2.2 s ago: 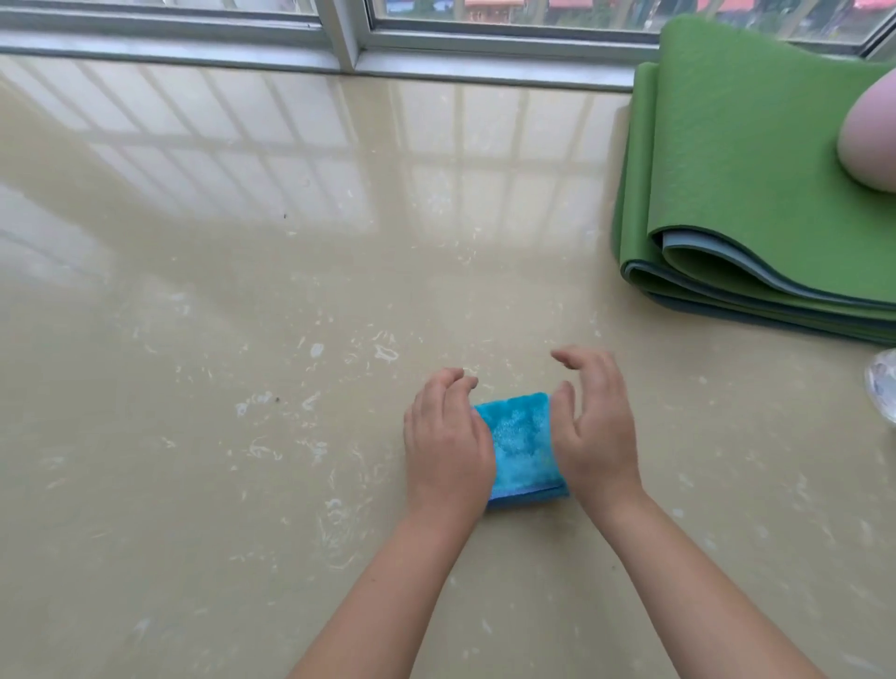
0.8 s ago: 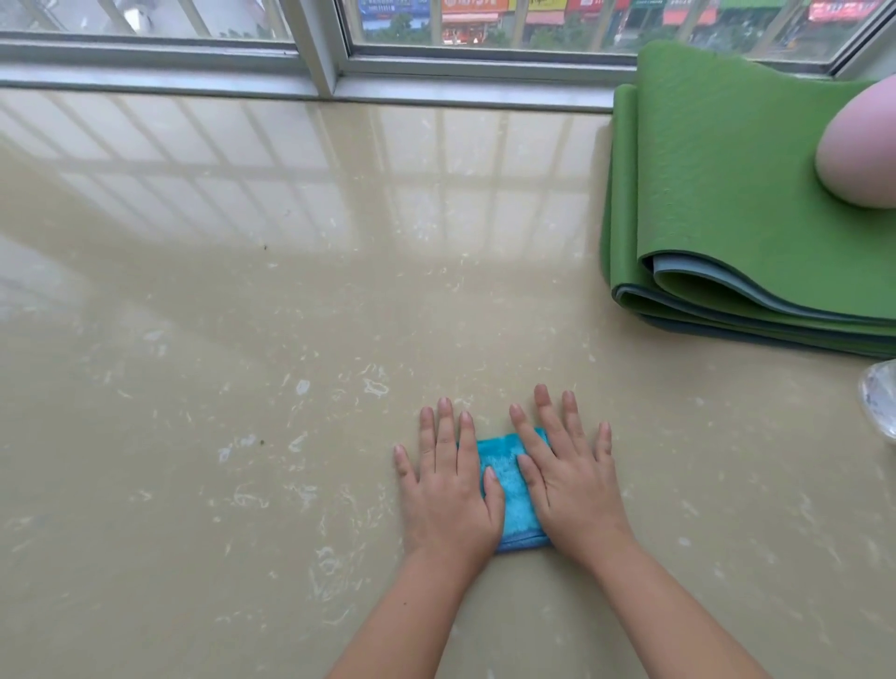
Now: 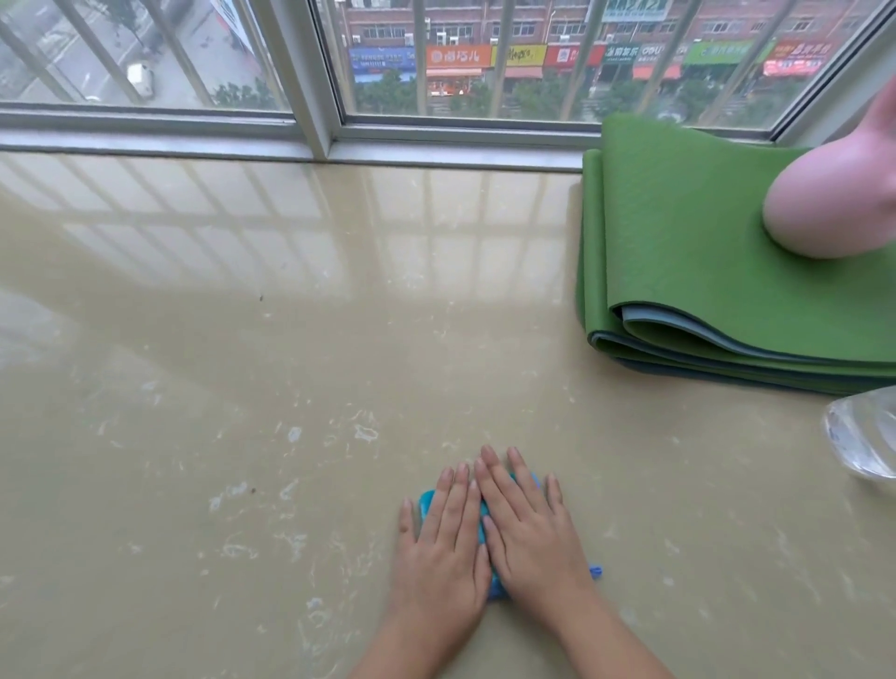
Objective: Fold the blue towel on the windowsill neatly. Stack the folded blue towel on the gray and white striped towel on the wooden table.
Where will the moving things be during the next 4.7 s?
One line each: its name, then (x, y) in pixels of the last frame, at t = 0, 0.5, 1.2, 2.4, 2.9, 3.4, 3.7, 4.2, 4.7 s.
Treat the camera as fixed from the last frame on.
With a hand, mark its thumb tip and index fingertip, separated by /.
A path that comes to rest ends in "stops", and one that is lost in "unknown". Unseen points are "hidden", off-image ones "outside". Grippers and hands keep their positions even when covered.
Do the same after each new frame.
blue towel: (483, 532) (483, 532) (483, 532) (496, 581) outside hidden hidden hidden hidden
left hand: (475, 525)/(465, 467) (461, 536)/(441, 475) (484, 535)/(474, 478) (462, 535)/(434, 542) (480, 548)/(474, 537) unknown
right hand: (490, 498)/(477, 451) (532, 503)/(524, 453) (502, 513)/(489, 459) (514, 517)/(536, 533) (525, 534)/(534, 542) unknown

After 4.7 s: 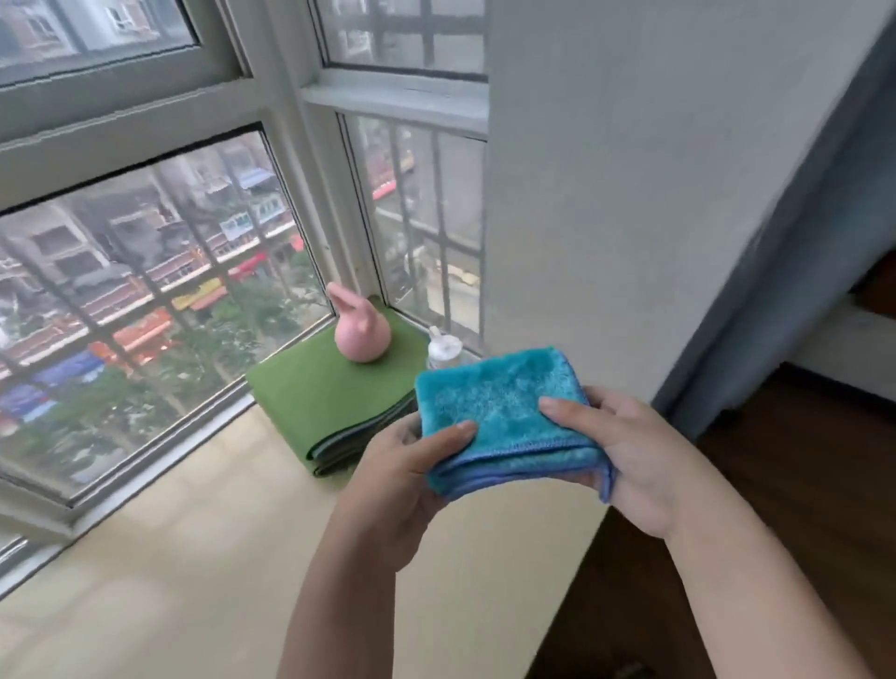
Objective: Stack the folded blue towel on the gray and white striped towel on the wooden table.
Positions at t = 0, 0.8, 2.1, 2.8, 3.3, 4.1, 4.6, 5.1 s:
blue towel: (507, 420) outside outside outside outside outside stops
left hand: (471, 433)/(485, 411) outside outside outside outside outside outside outside
right hand: (525, 400)/(511, 395) outside outside outside outside outside outside outside

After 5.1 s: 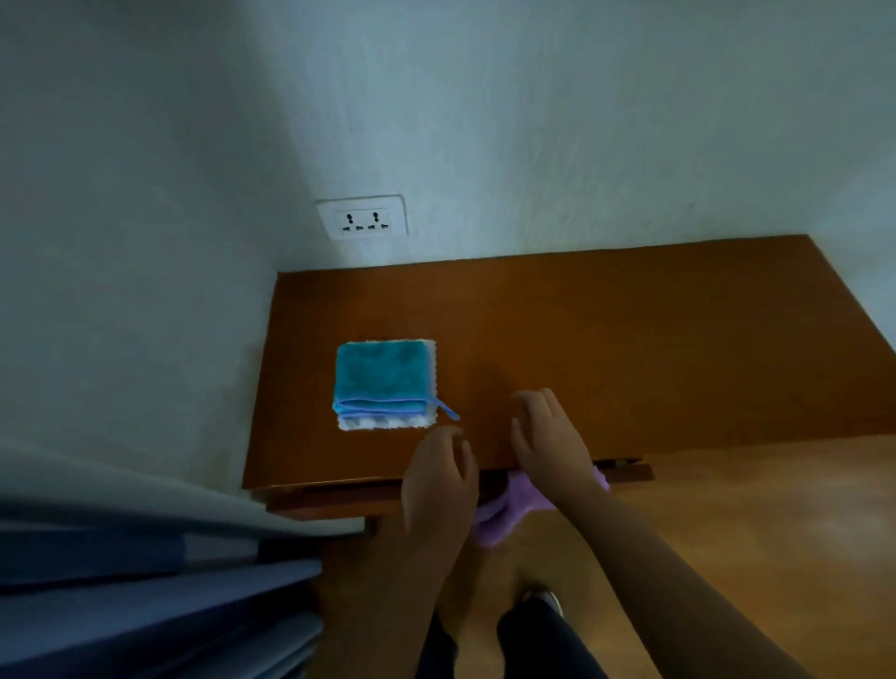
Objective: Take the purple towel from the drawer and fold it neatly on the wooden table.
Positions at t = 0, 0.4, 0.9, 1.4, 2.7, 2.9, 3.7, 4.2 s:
purple towel: (521, 497) (521, 497) (554, 494) (551, 502) (559, 543) (567, 536) (586, 416) (591, 366)
wooden drawer: (469, 491) (469, 491) (469, 491) (469, 491) (526, 530) (587, 512) stops
left hand: (467, 437)/(464, 433) (511, 485)/(500, 479) (524, 481)/(517, 491) (533, 507)/(545, 518) (542, 513)/(542, 511) (548, 498)/(548, 489) (555, 354)/(540, 327) (559, 308)/(533, 275)
right hand: (509, 413)/(506, 391) (584, 452)/(584, 454) (590, 483)/(609, 489) (581, 478)/(589, 490) (599, 511)/(598, 488) (610, 520)/(591, 493) (621, 359)/(623, 367) (657, 271)/(649, 266)

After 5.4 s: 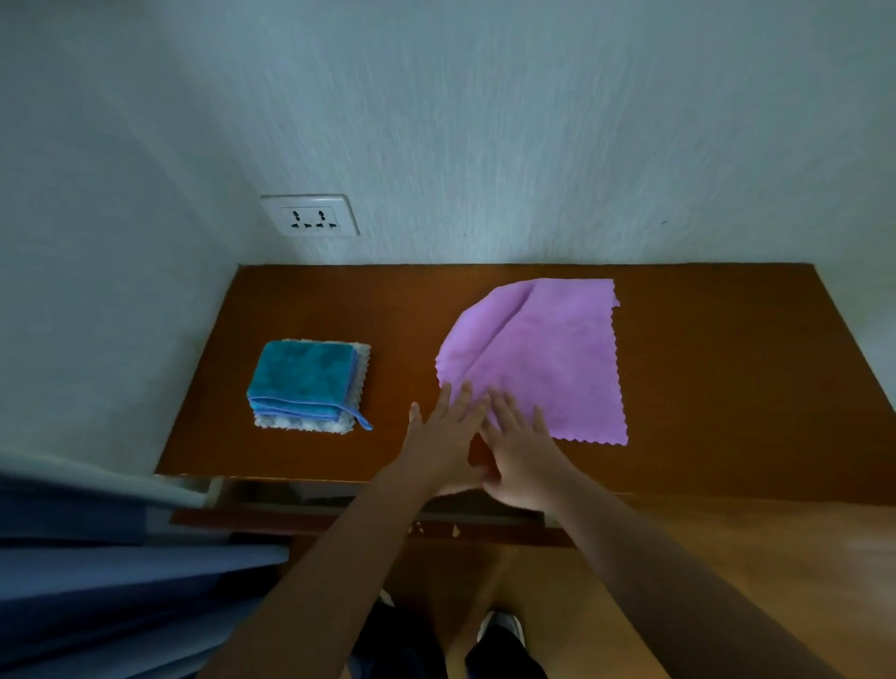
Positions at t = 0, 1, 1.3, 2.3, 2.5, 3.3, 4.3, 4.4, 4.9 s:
purple towel: (539, 357) (539, 357) (539, 357) (539, 357) (539, 357) (544, 329) (556, 312) (549, 291) (572, 197)
wooden drawer: (420, 529) (373, 503) (377, 493) (372, 493) hidden hidden hidden hidden hidden
left hand: (496, 458)/(491, 386) (459, 503)/(456, 419) (459, 482)/(453, 412) (476, 470)/(460, 415) (465, 495)/(461, 456) (501, 331)/(492, 328) (491, 229)/(487, 233) (462, 191)/(472, 188) (426, 153)/(448, 147)
right hand: (474, 459)/(471, 390) (477, 565)/(469, 455) (475, 524)/(464, 449) (486, 487)/(478, 436) (536, 451)/(534, 422) (578, 356)/(576, 336) (697, 245)/(673, 244) (698, 211)/(674, 207) (744, 124)/(708, 123)

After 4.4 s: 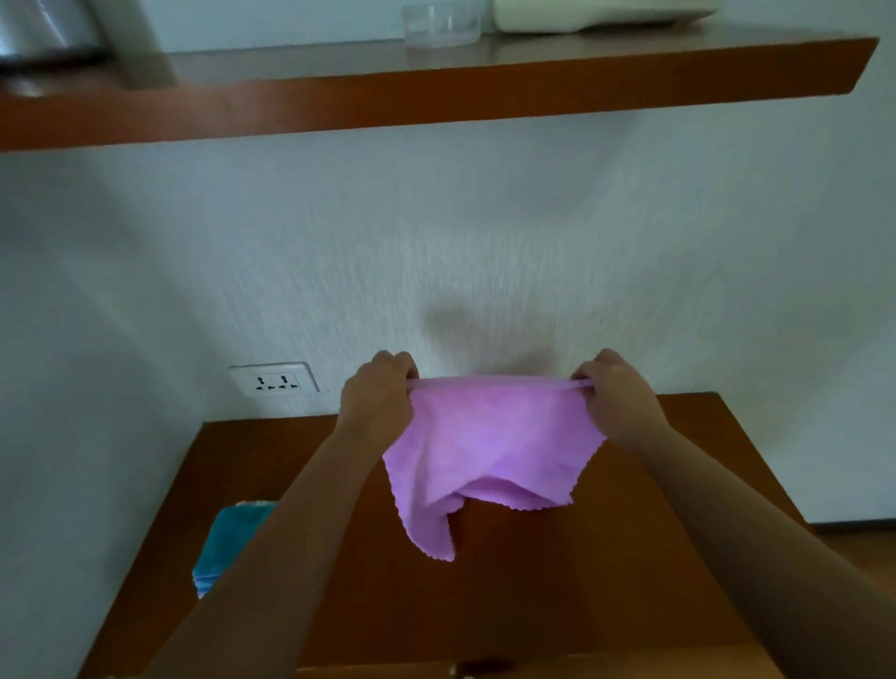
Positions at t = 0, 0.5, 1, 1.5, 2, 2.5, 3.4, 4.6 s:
purple towel: (490, 440) (497, 361) (488, 517) (495, 531) stops
left hand: (397, 375)/(407, 368) (362, 356)/(381, 349) (408, 572)/(421, 563) (425, 517)/(434, 494) (466, 544)/(447, 473) (447, 490)/(449, 470) (444, 448)/(426, 440) (439, 458)/(427, 436)
right hand: (592, 378)/(576, 372) (605, 323)/(580, 321) (571, 566)/(566, 569) (517, 523)/(521, 488) (489, 523)/(499, 462) (485, 463)/(495, 428) (518, 442)/(536, 425) (500, 433)/(520, 409)

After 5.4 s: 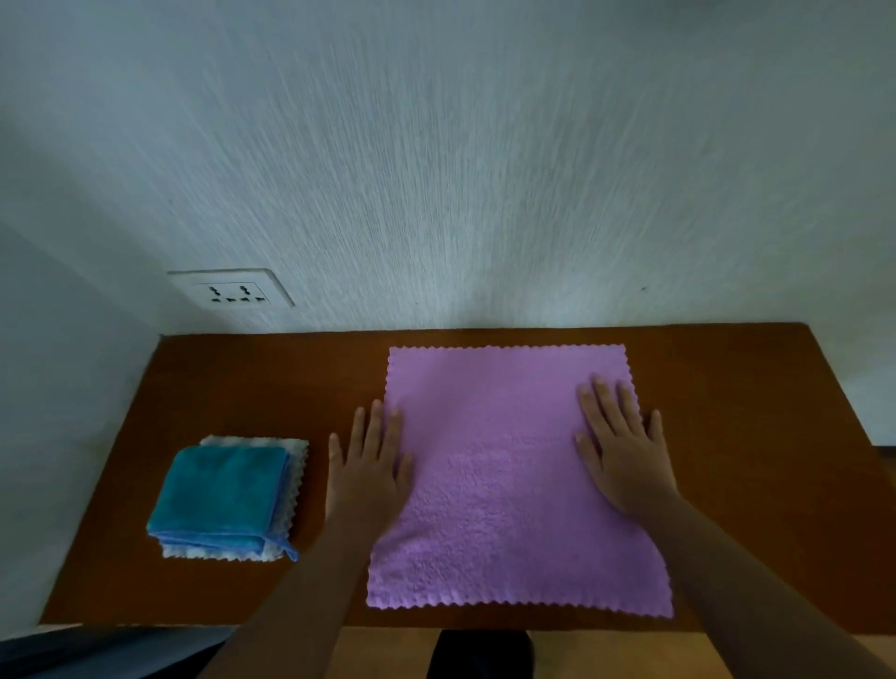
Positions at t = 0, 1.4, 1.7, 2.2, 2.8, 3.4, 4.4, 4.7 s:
purple towel: (511, 470) (511, 470) (511, 470) (511, 470) (522, 470) (528, 601) (496, 470) (496, 470)
left hand: (410, 441)/(391, 422) (487, 572)/(463, 524) (475, 662)/(488, 570) outside/(488, 620) (421, 510)/(420, 492) (371, 417)/(373, 447) (490, 400)/(484, 360) (481, 406)/(446, 347)
right hand: (577, 422)/(587, 392) (572, 529)/(590, 501) (555, 599)/(551, 526) (589, 671)/(560, 600) (655, 526)/(639, 506) (690, 425)/(711, 455) (483, 399)/(488, 362) (494, 395)/(511, 347)

